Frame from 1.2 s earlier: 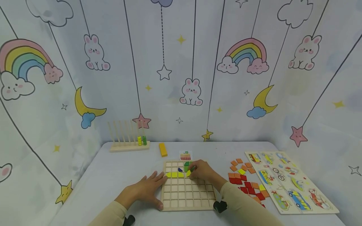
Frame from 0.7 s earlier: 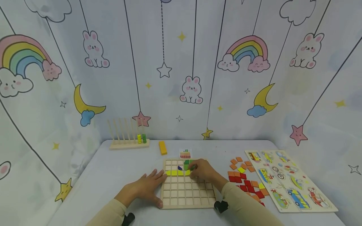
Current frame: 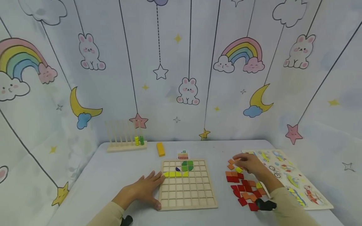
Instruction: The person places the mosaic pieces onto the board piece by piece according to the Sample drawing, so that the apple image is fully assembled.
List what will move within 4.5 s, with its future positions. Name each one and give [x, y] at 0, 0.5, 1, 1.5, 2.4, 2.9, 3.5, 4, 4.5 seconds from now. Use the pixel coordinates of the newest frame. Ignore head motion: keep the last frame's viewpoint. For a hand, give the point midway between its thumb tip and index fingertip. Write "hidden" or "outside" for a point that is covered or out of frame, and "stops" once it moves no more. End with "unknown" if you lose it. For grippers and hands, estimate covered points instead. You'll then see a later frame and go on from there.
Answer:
yellow mosaic tile: [239, 169] [239, 170] [241, 160] [224, 150] [192, 172] stops
yellow mosaic tile: [259, 185] [259, 185] [259, 185] [259, 185] [259, 185] [259, 185] [259, 185] [259, 185] [249, 157]
right hand: [233, 162] [240, 171] [241, 160] [226, 151] [193, 175] [195, 175] [244, 172] [259, 186] [249, 159]

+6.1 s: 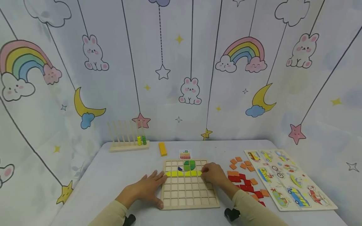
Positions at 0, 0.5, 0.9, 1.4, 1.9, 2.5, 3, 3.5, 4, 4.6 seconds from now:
orange mosaic tile: [239, 159] [239, 159] [239, 159] [240, 159] [232, 151] [202, 177] stops
orange mosaic tile: [233, 161] [233, 161] [233, 161] [233, 161] [233, 161] [233, 161] [233, 161] [233, 161] [233, 162] [220, 154]
right hand: [202, 176] [235, 155] [243, 158] [242, 158] [235, 152] [203, 177] [202, 180] unknown

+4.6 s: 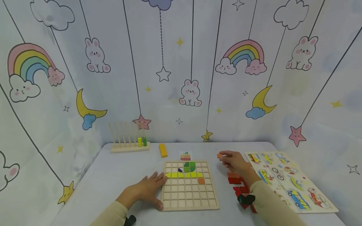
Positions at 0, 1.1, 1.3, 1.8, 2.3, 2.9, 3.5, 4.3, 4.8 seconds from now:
orange mosaic tile: [220, 156] [202, 186] stops
orange mosaic tile: [233, 168] [233, 168] [233, 168] [233, 168] [233, 168] [230, 168] [219, 157] [194, 179] [194, 180]
right hand: [221, 156] [203, 188] stops

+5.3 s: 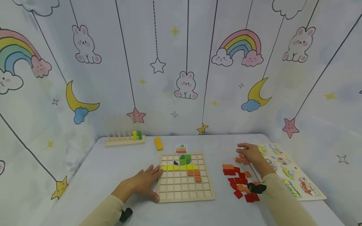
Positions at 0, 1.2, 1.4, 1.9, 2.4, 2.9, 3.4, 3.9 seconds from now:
orange mosaic tile: [239, 160] [212, 151] [200, 158] [192, 179] stops
right hand: [237, 149] [214, 151] [203, 158] [192, 180] [205, 166] [245, 155] [244, 158] [240, 152]

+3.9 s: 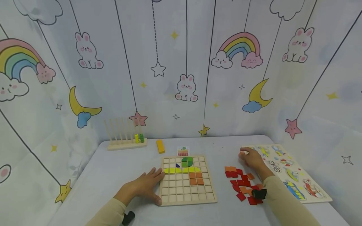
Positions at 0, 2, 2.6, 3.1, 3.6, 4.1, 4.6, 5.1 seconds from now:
orange mosaic tile: [242, 153] [185, 175] stops
orange mosaic tile: [248, 163] [248, 163] [248, 163] [248, 160] [224, 149] [185, 177] [186, 182] [186, 182]

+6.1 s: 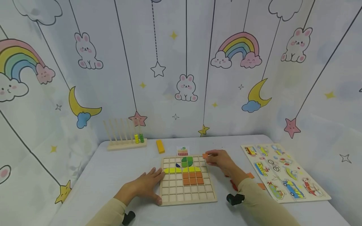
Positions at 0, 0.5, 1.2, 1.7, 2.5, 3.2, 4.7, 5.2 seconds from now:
orange mosaic tile: [205, 156] [180, 175] stops
orange mosaic tile: [227, 168] [227, 168] [227, 168] [224, 165] [180, 178] [179, 183] stops
right hand: [207, 156] [180, 175] [224, 163] [225, 164] [181, 177] unknown

